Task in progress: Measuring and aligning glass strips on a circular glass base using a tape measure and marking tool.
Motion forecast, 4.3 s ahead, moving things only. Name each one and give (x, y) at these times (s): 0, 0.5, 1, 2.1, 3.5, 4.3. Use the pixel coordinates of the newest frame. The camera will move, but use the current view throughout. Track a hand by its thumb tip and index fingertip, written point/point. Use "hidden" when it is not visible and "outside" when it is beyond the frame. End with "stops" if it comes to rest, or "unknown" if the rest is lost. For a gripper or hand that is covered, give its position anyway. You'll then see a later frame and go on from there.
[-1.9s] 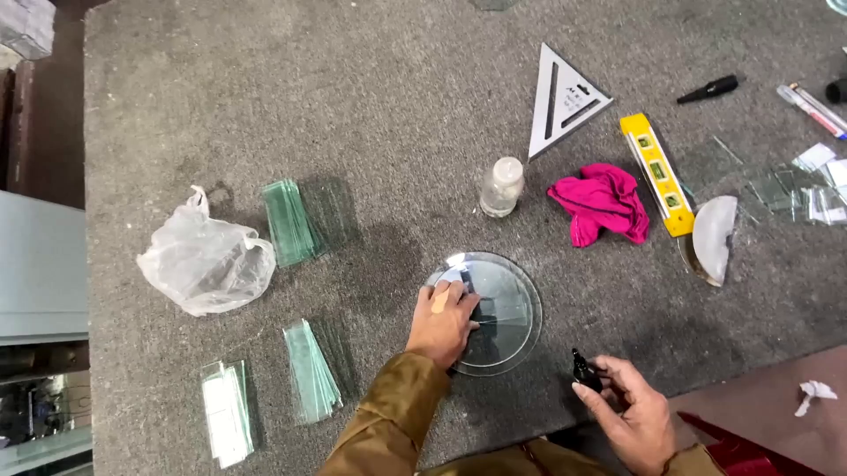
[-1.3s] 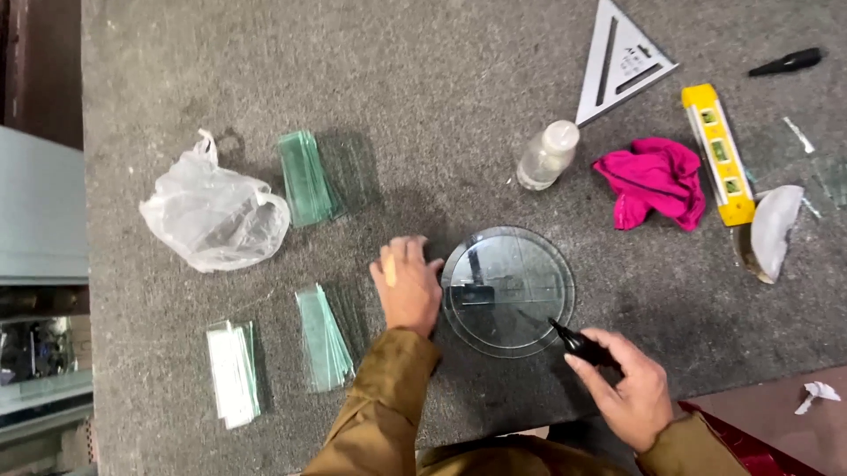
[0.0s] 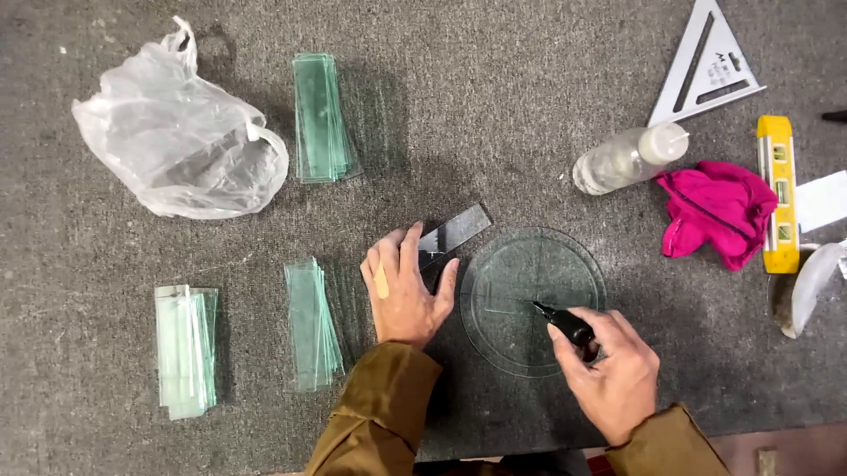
right hand: (554, 331)/(565, 313) (556, 327)/(564, 312) (557, 324)/(565, 308) (558, 322)/(566, 307) (567, 320)/(574, 309) (560, 318)/(567, 306)

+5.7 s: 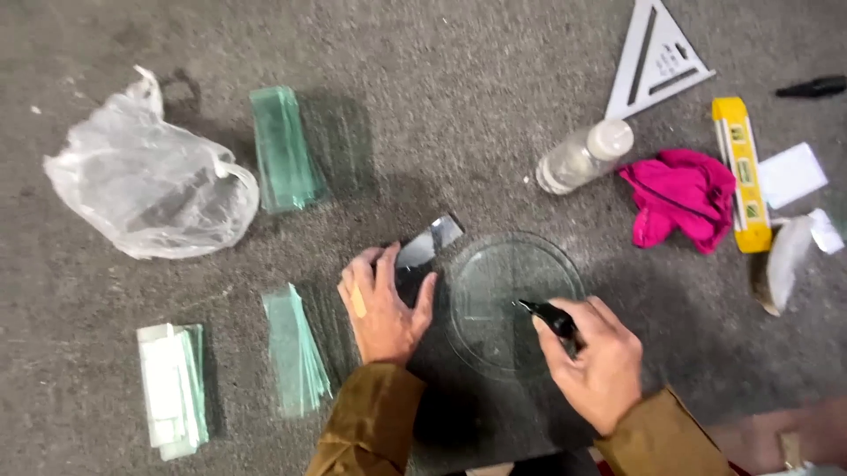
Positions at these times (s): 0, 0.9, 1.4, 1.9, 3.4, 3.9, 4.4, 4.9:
small black glue bottle: (555, 319) (558, 323) (603, 356) (625, 410) hidden (738, 391) (698, 284) (702, 319)
black pointed bottle cap: hidden (420, 399) (402, 375) (563, 359) hidden hidden hidden (691, 350)
left hand: (432, 275)/(395, 247) (441, 386)/(404, 353) (414, 378)/(404, 360) (541, 351)/(529, 323) unknown
right hand: (541, 320)/(547, 307) (538, 325)/(546, 311) (599, 375)/(587, 344) (610, 417)/(602, 395) unknown

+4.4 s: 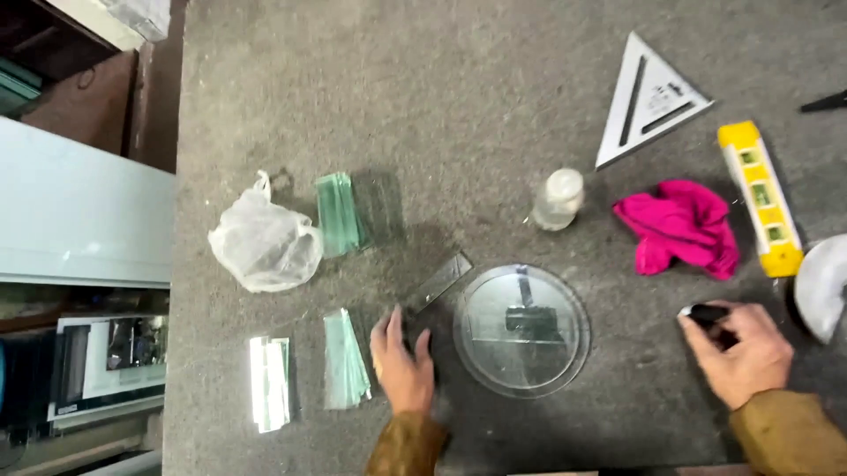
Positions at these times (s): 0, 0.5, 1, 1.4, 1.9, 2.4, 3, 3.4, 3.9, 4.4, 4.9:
small black glue bottle: (708, 316) (716, 352) (738, 342) (726, 330) (719, 329) stops
black pointed bottle cap: hidden (700, 383) (728, 355) (753, 330) (746, 332) stops
clear rectangular glass strip: (438, 283) (449, 280) (437, 279) (434, 284) (517, 335) (528, 343) (529, 338) stops
left hand: (423, 332)/(397, 309) (427, 304)/(414, 291) (420, 305)/(406, 289) (412, 304)/(410, 290) (475, 340)/(477, 326) (482, 330)/(483, 321) (473, 326)/(481, 312) (472, 326)/(479, 312) stops
right hand: (686, 320)/(704, 309) (671, 402)/(717, 382) (729, 360)/(756, 341) (720, 322)/(736, 321) (581, 382)/(581, 361) (570, 360)/(573, 349) (574, 351)/(573, 342) stops

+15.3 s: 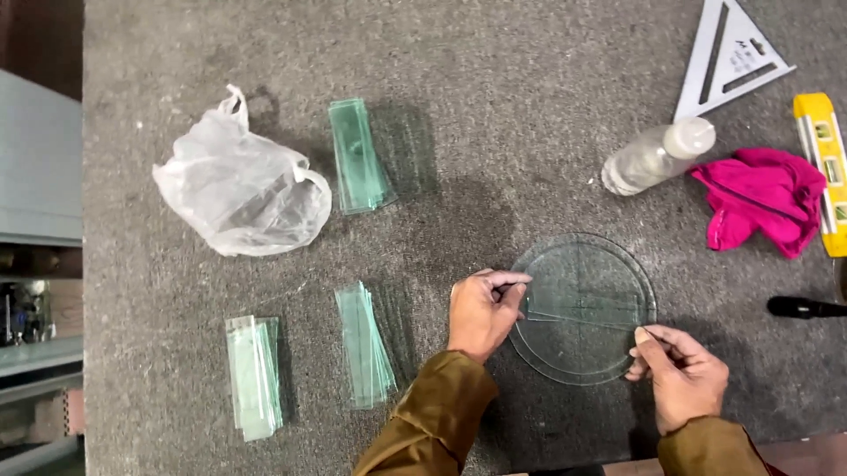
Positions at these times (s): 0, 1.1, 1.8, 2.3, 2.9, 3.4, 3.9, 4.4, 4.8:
left hand: (520, 290)/(530, 281) (529, 302)/(533, 286) (524, 304)/(525, 286) (526, 296)/(525, 288) (519, 304)/(487, 271) (543, 301)/(490, 254) (546, 295)/(478, 249) (555, 298)/(479, 247) (555, 301)/(484, 249)
right hand: (639, 333)/(642, 328) (639, 335)/(640, 332) (638, 337)/(639, 331) (641, 336)/(639, 332) (643, 333)/(634, 334) (636, 322)/(643, 329) (632, 320)/(651, 325) stops

